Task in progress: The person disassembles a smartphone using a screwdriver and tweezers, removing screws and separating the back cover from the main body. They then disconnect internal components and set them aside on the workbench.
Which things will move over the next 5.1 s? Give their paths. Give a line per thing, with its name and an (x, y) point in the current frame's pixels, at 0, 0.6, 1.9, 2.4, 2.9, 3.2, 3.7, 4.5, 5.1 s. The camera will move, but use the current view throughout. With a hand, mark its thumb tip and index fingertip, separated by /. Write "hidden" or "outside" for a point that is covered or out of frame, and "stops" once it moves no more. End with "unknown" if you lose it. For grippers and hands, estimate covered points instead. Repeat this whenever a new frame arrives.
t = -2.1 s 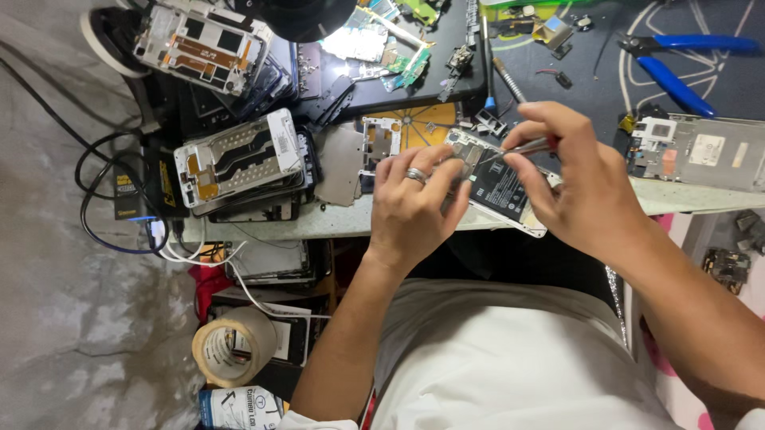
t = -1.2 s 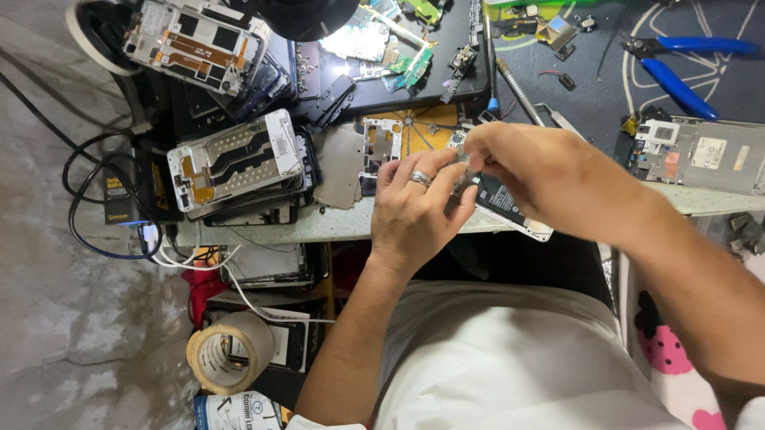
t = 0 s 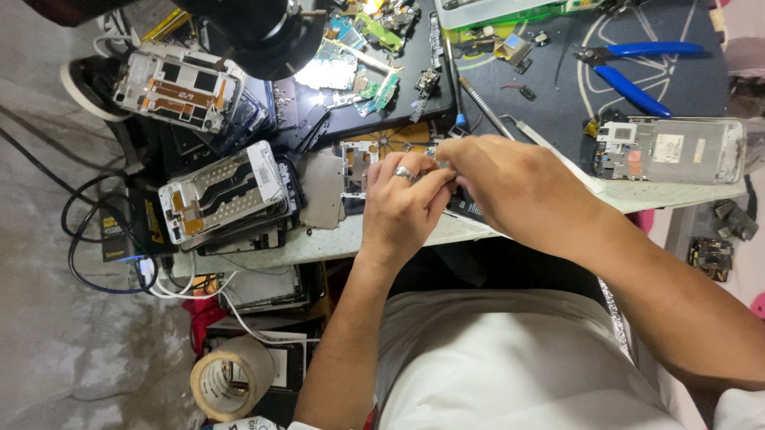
silver precision screwdriver with red cap: hidden hidden (508, 163) (495, 168) (544, 153) (554, 152) (565, 151) (494, 146) (498, 151)
opened white smartphone with black battery: (467, 203) (471, 202) (475, 199) (474, 196) (490, 199) (490, 199) (490, 199) (474, 195) (475, 194)
left hand: (448, 187)/(449, 172) (458, 192)/(449, 176) (452, 182)/(450, 177) (441, 179)/(442, 169) (465, 175)/(462, 171) (496, 159)/(493, 156) (474, 151)/(468, 143) (455, 190)/(439, 163) (458, 191)/(432, 143)
right hand: (462, 176)/(447, 151) (461, 178)/(451, 144) (493, 172)/(514, 132) (483, 177)/(501, 144) (522, 159)/(557, 134) (535, 157)/(572, 133) (543, 156)/(584, 134) (480, 156)/(495, 119) (484, 159)/(497, 124)

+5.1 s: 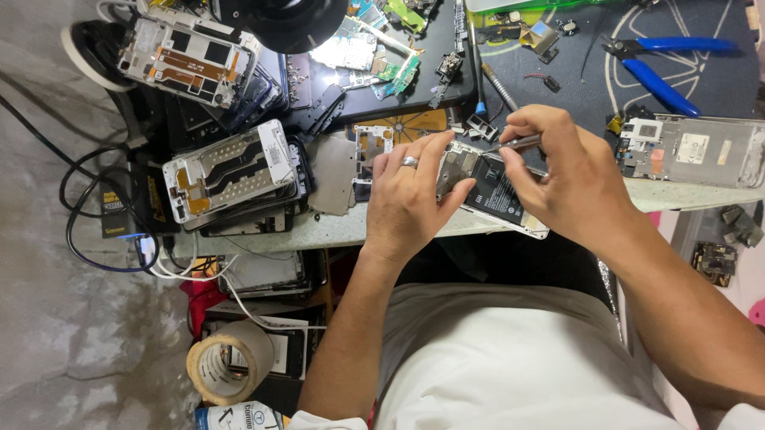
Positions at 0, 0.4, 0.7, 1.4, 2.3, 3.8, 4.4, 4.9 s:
silver precision screwdriver with red cap: (518, 143) (511, 138) (510, 140) (491, 136) hidden hidden hidden hidden
left hand: (471, 185)/(447, 133) (471, 185)/(447, 133) (471, 185)/(447, 132) (468, 184)/(451, 139) (467, 182)/(466, 163) (467, 184)/(466, 163) (467, 183)/(467, 163) (475, 164)/(466, 154)
right hand: (501, 152)/(519, 115) (496, 147)/(508, 110) (498, 150)/(510, 115) (488, 144)/(491, 118) (477, 139)/(495, 115) (482, 148)/(488, 117) (482, 154)/(494, 113) (485, 149)/(498, 112)

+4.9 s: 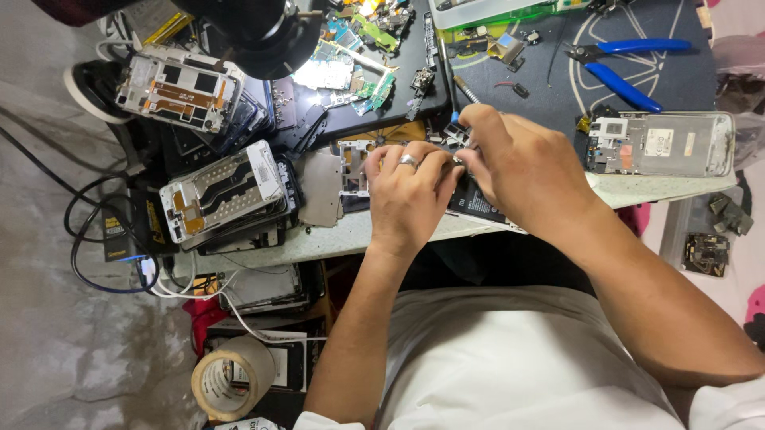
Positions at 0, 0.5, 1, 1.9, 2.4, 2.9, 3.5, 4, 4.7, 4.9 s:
silver precision screwdriver with red cap: hidden (494, 146) (537, 161) (530, 157) (481, 138) (462, 135) (449, 128) (439, 121) hidden hidden
opened white smartphone with black battery: (472, 196) (475, 190) (480, 190) (473, 189) (466, 188) (461, 192) (475, 203) (463, 210) stops
left hand: (457, 169)/(448, 161) (451, 165)/(447, 163) (451, 151)/(447, 157) (439, 187)/(429, 168) (445, 192)/(429, 178) (448, 194)/(434, 181) (445, 196)/(431, 187) stops
right hand: (465, 155)/(472, 119) (484, 156)/(498, 121) (524, 166)/(558, 141) (510, 163)/(548, 137) (466, 146)/(486, 114) (445, 144)/(460, 112) (425, 144)/(416, 114) (431, 156)/(420, 121) (429, 158)/(434, 141) (432, 158)/(433, 142)

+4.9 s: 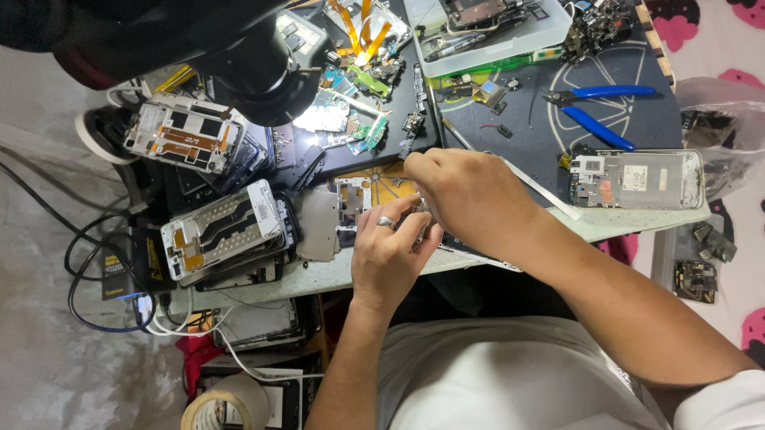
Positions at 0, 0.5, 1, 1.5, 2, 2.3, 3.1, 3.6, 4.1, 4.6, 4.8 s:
silver precision screwdriver with red cap: hidden hidden hidden (453, 173) (487, 212) (489, 229) (491, 229) (493, 224) (510, 194) (470, 208) (464, 207)
opened white smartphone with black battery: (455, 244) (459, 239) (458, 239) (466, 232) (469, 226) (469, 226) (469, 226) (465, 226) (472, 226) (461, 225) (461, 224)
left hand: (436, 228)/(426, 219) (436, 230)/(426, 218) (436, 225)/(426, 217) (427, 208)/(415, 193) (423, 200)/(416, 202) (454, 189)/(449, 184) (423, 225)/(423, 210) (442, 253)/(420, 209) stops
right hand: (425, 195)/(425, 181) (424, 192)/(415, 168) (424, 190)/(413, 158) (441, 183)/(452, 154) (479, 219)/(491, 188) (481, 240)/(492, 208) (481, 239)/(495, 209) (486, 232)/(498, 205) (498, 199)/(525, 173) (461, 216)/(477, 189) (453, 216)/(466, 187)

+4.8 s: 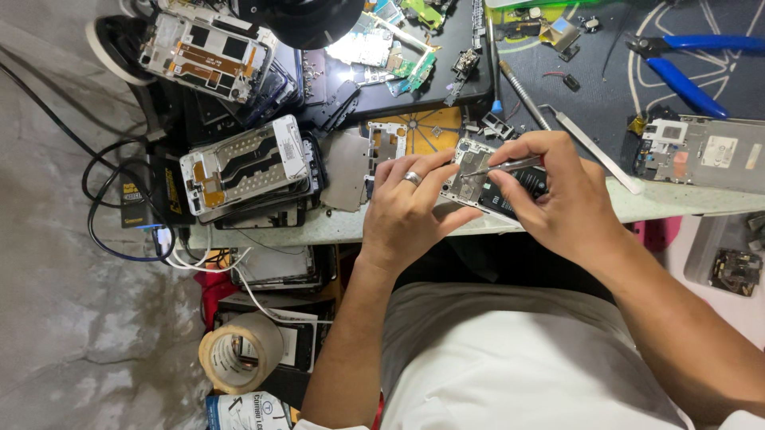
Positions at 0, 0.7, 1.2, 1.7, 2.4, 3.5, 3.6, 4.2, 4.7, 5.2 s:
silver precision screwdriver with red cap: (508, 166) hidden hidden hidden hidden (527, 160) (544, 162) (547, 173) (541, 176) (553, 167)
opened white smartphone with black battery: (500, 185) (459, 190) hidden hidden hidden (501, 192) (503, 190) (512, 192) (512, 192) (505, 190)
left hand: (475, 214)/(455, 167) (470, 207)/(451, 170) (457, 194)/(451, 173) (450, 188)/(446, 178) (450, 187)/(449, 175) (458, 184)/(455, 173) (457, 185)/(454, 176) (520, 133)/(515, 129) (448, 171)/(459, 165) (447, 190)/(452, 179)
right hand: (493, 175)/(515, 143) (467, 186)/(453, 157) (468, 187)/(450, 156) (462, 191)/(451, 165) (464, 190)/(453, 166) (512, 171)/(542, 142) (528, 171)/(559, 142) (528, 184)/(559, 156) (530, 183)/(564, 156) (534, 174)/(573, 157)

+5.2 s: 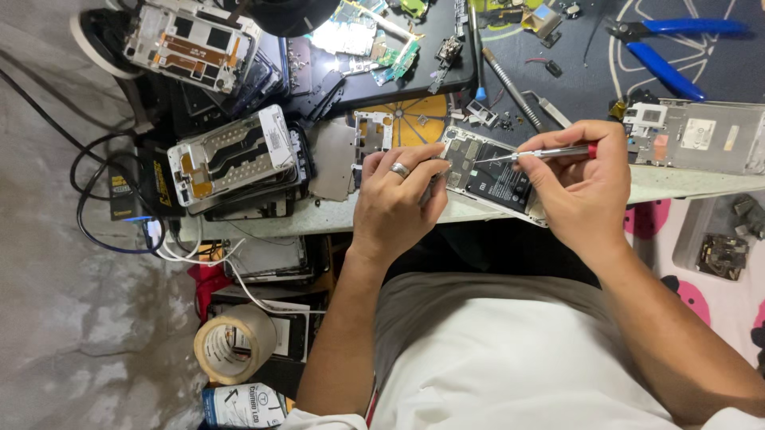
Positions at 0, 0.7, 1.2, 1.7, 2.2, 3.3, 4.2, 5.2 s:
silver precision screwdriver with red cap: (544, 153) (500, 186) hidden hidden hidden (568, 205) (600, 210) (504, 137)
opened white smartphone with black battery: (496, 177) (490, 172) (490, 158) (493, 156) (492, 157) (500, 183) (484, 176) (473, 184)
left hand: (439, 178)/(443, 167) (446, 182)/(444, 166) (449, 185)/(446, 168) (449, 186)/(446, 168) (450, 186)/(445, 169) (449, 180)/(447, 165) (491, 209)/(494, 161) (483, 218)/(495, 179)
right hand: (526, 160)/(564, 141) (497, 197)/(506, 170) (489, 207)/(469, 189) (488, 207)/(465, 187) (473, 204)/(470, 179) (543, 235)/(568, 183) (573, 218)/(554, 216) (486, 150)/(495, 106)

